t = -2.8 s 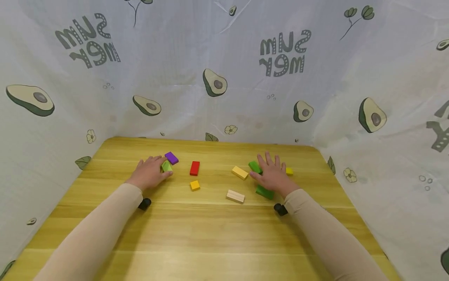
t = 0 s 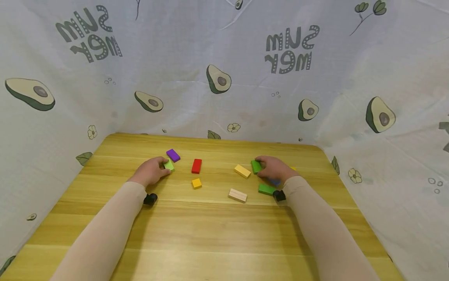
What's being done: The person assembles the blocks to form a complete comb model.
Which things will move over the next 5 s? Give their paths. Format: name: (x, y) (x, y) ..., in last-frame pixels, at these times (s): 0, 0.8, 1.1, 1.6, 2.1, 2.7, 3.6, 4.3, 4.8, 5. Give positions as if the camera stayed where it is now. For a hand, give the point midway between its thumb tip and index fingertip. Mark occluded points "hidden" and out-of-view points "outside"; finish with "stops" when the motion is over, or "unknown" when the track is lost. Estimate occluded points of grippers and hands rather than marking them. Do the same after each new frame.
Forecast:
green rectangular block: (256, 166) (227, 151) (219, 154) stops
right hand: (264, 167) (234, 151) (228, 154) (226, 156) (226, 156) (226, 155) (231, 155) (246, 171) (250, 174) (250, 174)

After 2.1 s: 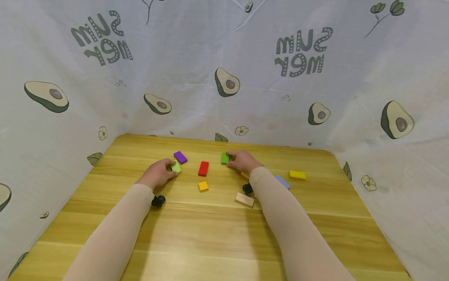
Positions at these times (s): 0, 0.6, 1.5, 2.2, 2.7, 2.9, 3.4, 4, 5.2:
right hand: (234, 159) (234, 158) (239, 158) (254, 175) (258, 178) (258, 178) (258, 179) (259, 178) (251, 176)

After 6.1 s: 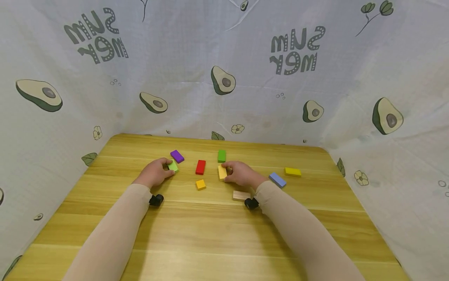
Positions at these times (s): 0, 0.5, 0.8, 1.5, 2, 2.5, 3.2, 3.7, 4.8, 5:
right hand: (230, 173) (232, 173) (231, 171) (231, 169) (231, 169) (231, 168) (231, 168) (231, 168) (240, 167) (245, 169)

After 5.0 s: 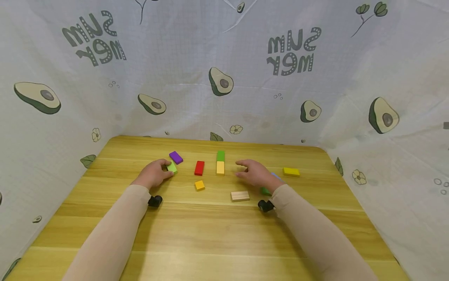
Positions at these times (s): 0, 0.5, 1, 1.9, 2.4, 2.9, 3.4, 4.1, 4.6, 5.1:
natural wood rectangular block: (240, 196) (240, 196) (240, 196) (240, 196) (240, 199) (239, 200) (239, 201) (229, 189) (223, 186) (221, 186)
right hand: (243, 169) (248, 173) (243, 178) (246, 195) (247, 199) (248, 202) (248, 203) (236, 192) (230, 188) (230, 188)

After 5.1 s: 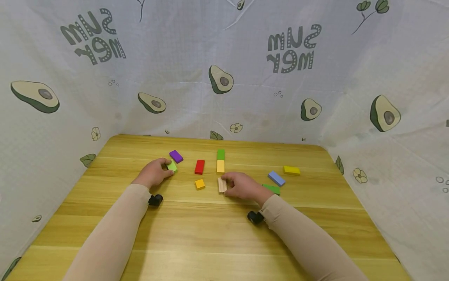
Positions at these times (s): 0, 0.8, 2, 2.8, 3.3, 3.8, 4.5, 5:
right hand: (230, 187) (230, 185) (229, 182) (229, 182) (229, 181) (239, 174) (275, 171) (282, 178)

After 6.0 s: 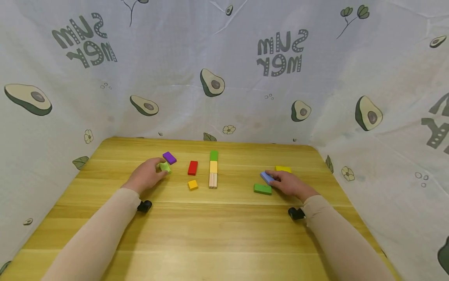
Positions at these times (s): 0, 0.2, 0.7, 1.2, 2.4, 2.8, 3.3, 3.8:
small orange-yellow square block: (193, 185) (193, 185) (193, 185) (193, 184) (211, 194) stops
left hand: (174, 168) (181, 173) (198, 186) (201, 186) (218, 198) stops

